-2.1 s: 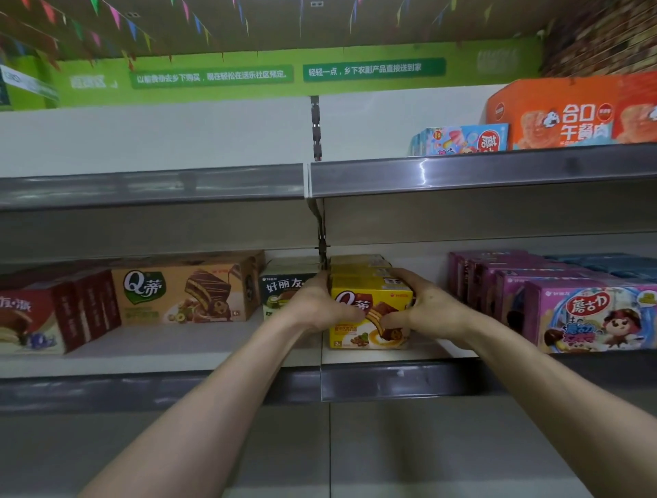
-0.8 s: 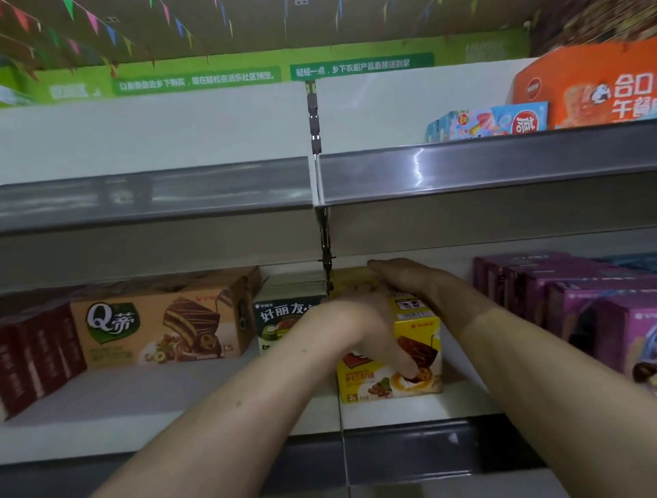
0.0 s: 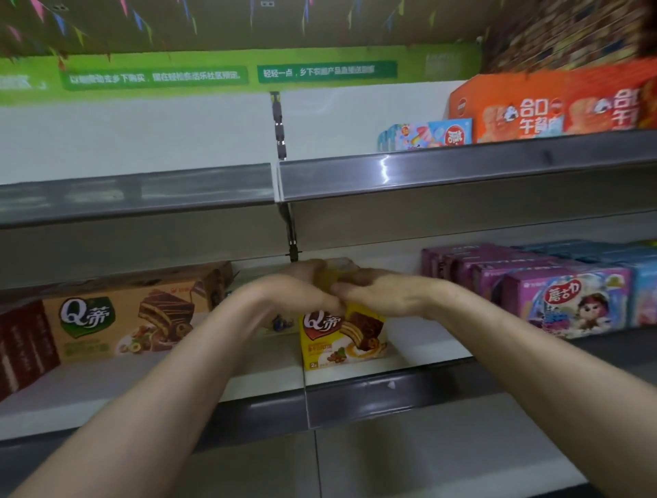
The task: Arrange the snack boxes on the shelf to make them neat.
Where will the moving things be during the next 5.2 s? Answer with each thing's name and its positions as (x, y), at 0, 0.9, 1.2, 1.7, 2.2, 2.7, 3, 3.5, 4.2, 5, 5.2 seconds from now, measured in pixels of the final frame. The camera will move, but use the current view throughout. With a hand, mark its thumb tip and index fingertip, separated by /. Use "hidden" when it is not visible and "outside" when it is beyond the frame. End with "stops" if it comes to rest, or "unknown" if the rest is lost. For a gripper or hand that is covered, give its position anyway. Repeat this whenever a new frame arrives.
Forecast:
small dark green pie box: (269, 320) (269, 320) (269, 320) (269, 320) (269, 320) (252, 311) (239, 308) (239, 308) (249, 309) (257, 309) (254, 309)
left hand: (348, 314)/(332, 272) (320, 278)/(306, 274) (310, 277)/(308, 286) (338, 290)/(314, 283) (301, 334)/(285, 280) (264, 312)/(257, 279) (254, 308)/(255, 276) (253, 310)/(252, 273) (255, 302)/(251, 267) (268, 322)/(272, 269) (268, 319)/(271, 272)
right hand: (325, 282)/(328, 276) (343, 326)/(340, 275) (343, 328)/(340, 276) (347, 331)/(340, 274) (333, 274)/(336, 254) (276, 300)/(270, 261) (278, 311)/(273, 278) (275, 311)/(267, 272) (262, 303)/(259, 263) (320, 266)/(318, 276) (316, 263)/(318, 278)

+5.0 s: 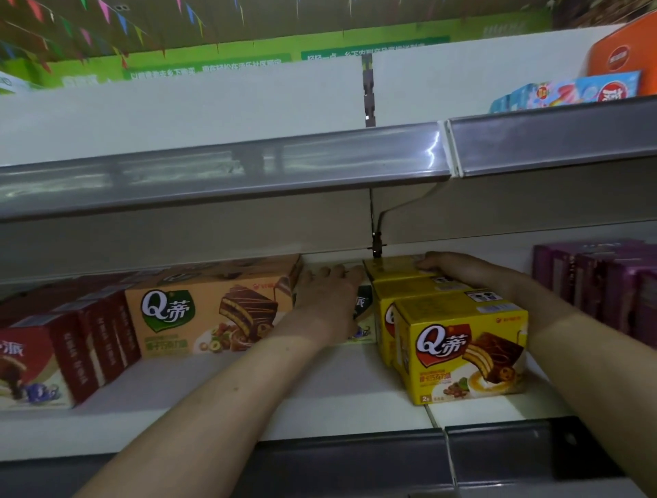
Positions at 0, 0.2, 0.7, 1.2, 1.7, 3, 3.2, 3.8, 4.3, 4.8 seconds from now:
yellow Q cake box: (464, 352) (464, 352) (455, 351) (449, 355) (454, 359) (392, 358) (392, 358) (392, 358) (392, 358) hidden
small dark green pie box: (354, 313) (353, 314) (328, 315) stops
row of red chocolate pie boxes: (33, 361) (33, 361) (33, 361) (33, 361) (33, 361) (33, 361) (33, 361) (33, 361) (33, 361) (59, 353)
left hand: (359, 327)/(360, 264) (362, 324)/(361, 269) (458, 352)/(410, 266) (446, 351)/(413, 308) (433, 370)/(412, 285) (204, 318)/(208, 266) (156, 307)/(172, 276) (165, 305)/(185, 257) (115, 343)/(119, 273) outside
right hand: (415, 263)/(414, 274) (412, 260)/(411, 276) (429, 251)/(429, 268) (432, 267)/(431, 270) (423, 271)/(418, 265) (242, 318)/(249, 262) (251, 325)/(240, 258) (242, 321)/(222, 284) (142, 361)/(134, 310) (10, 371)/(39, 301)

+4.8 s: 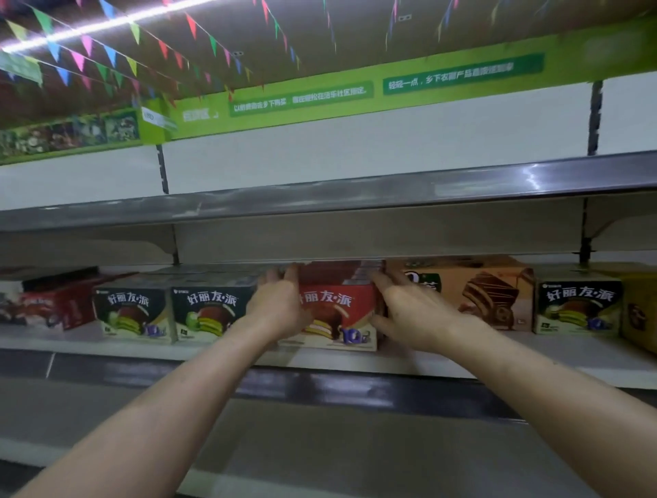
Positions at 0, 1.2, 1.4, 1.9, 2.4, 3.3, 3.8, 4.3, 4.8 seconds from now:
row of red chocolate pie boxes: (331, 314) (352, 320) (350, 318) (347, 317) (340, 315) stops
row of dark green matcha pie boxes: (214, 312) (214, 312) (214, 312) (214, 312) (214, 312) (236, 314) (234, 314) stops
left hand: (320, 313)/(297, 261) (299, 261)/(313, 278) (302, 262)/(314, 276) (305, 265)/(310, 276) (307, 259)/(306, 270) (243, 314)/(255, 277) (245, 312)/(254, 275) (245, 312)/(254, 276) (219, 313)/(233, 273)
right hand: (367, 313)/(366, 268) (362, 261)/(368, 261) (363, 262)/(368, 269) (360, 267)/(364, 275) (337, 255)/(346, 266) (269, 251)/(285, 256) (261, 261)/(275, 273) (257, 267)/(263, 278) (228, 264)/(249, 272)

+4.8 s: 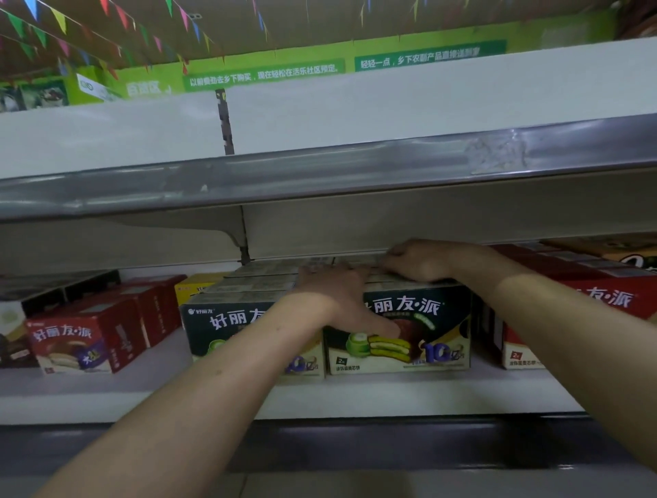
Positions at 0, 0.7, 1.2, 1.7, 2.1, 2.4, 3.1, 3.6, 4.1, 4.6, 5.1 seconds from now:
row of dark green matcha pie boxes: (241, 331) (241, 331) (264, 337) (266, 339) (249, 337) (258, 336) stops
left hand: (404, 331)/(376, 269) (219, 236)/(229, 249) (243, 238)/(248, 253) (280, 250)/(260, 249) (294, 260)/(288, 260) (304, 329)/(299, 294) (291, 350)/(305, 268) (406, 361)/(405, 304) (359, 415)/(358, 342) (215, 403)/(218, 339) (133, 348)/(140, 299)
right hand: (373, 257)/(382, 267) (397, 250)/(412, 254) (387, 249)/(408, 268) (370, 248)/(394, 245) (330, 279)/(336, 264) (369, 342)/(350, 271) (379, 359)/(354, 311) (456, 379)/(445, 338) (418, 434)/(402, 371) (256, 400)/(258, 349) (158, 323)/(173, 295)

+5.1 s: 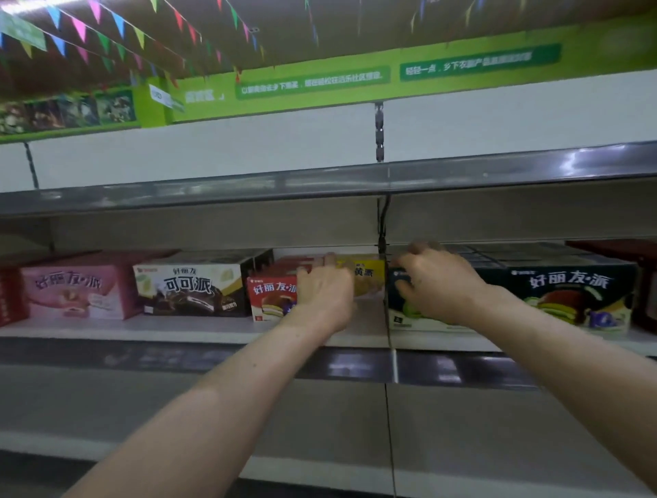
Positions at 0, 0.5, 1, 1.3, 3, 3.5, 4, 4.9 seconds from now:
small yellow egg yolk pie box: (364, 277) (353, 273) (359, 276) (355, 277) (343, 280) (349, 277) (337, 277) (353, 274)
left hand: (354, 297)/(348, 263) (338, 273)/(337, 246) (334, 266)/(340, 253) (333, 256)/(338, 254) unknown
right hand: (394, 276)/(390, 259) (355, 269)/(361, 253) (371, 268)/(370, 253) (356, 253)/(361, 257) (301, 255)/(308, 259) (345, 281)/(351, 265) (326, 277)/(327, 267) (277, 274)/(289, 254)

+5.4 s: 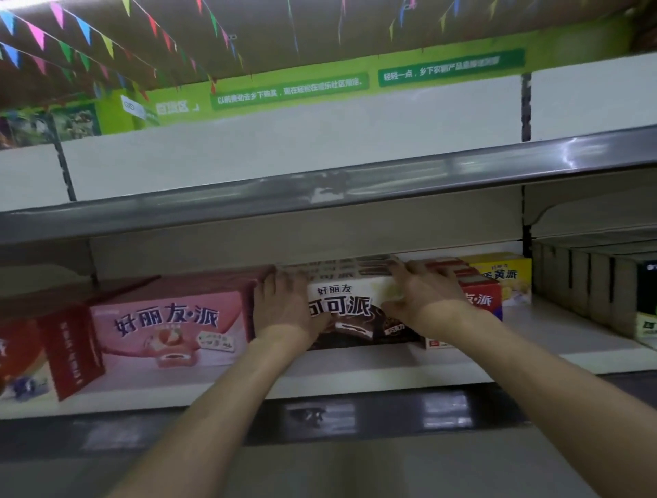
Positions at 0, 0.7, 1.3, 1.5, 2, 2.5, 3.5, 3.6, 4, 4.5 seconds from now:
left hand: (331, 308)/(302, 270) (338, 266)/(326, 271) (318, 263)/(307, 283) (309, 253)/(302, 263) (254, 319)/(252, 285) (174, 340)/(159, 307) (146, 310)/(148, 292) (137, 290)/(141, 292) (147, 254)/(159, 264) (165, 258)/(168, 271)
right hand: (382, 298)/(387, 264) (354, 268)/(355, 268) (352, 249)/(366, 272) (335, 257)/(344, 265) (301, 314)/(303, 308) (220, 320)/(222, 306) (193, 317)/(205, 281) (179, 312)/(203, 279) (157, 317)/(192, 280) (160, 318)/(193, 281)

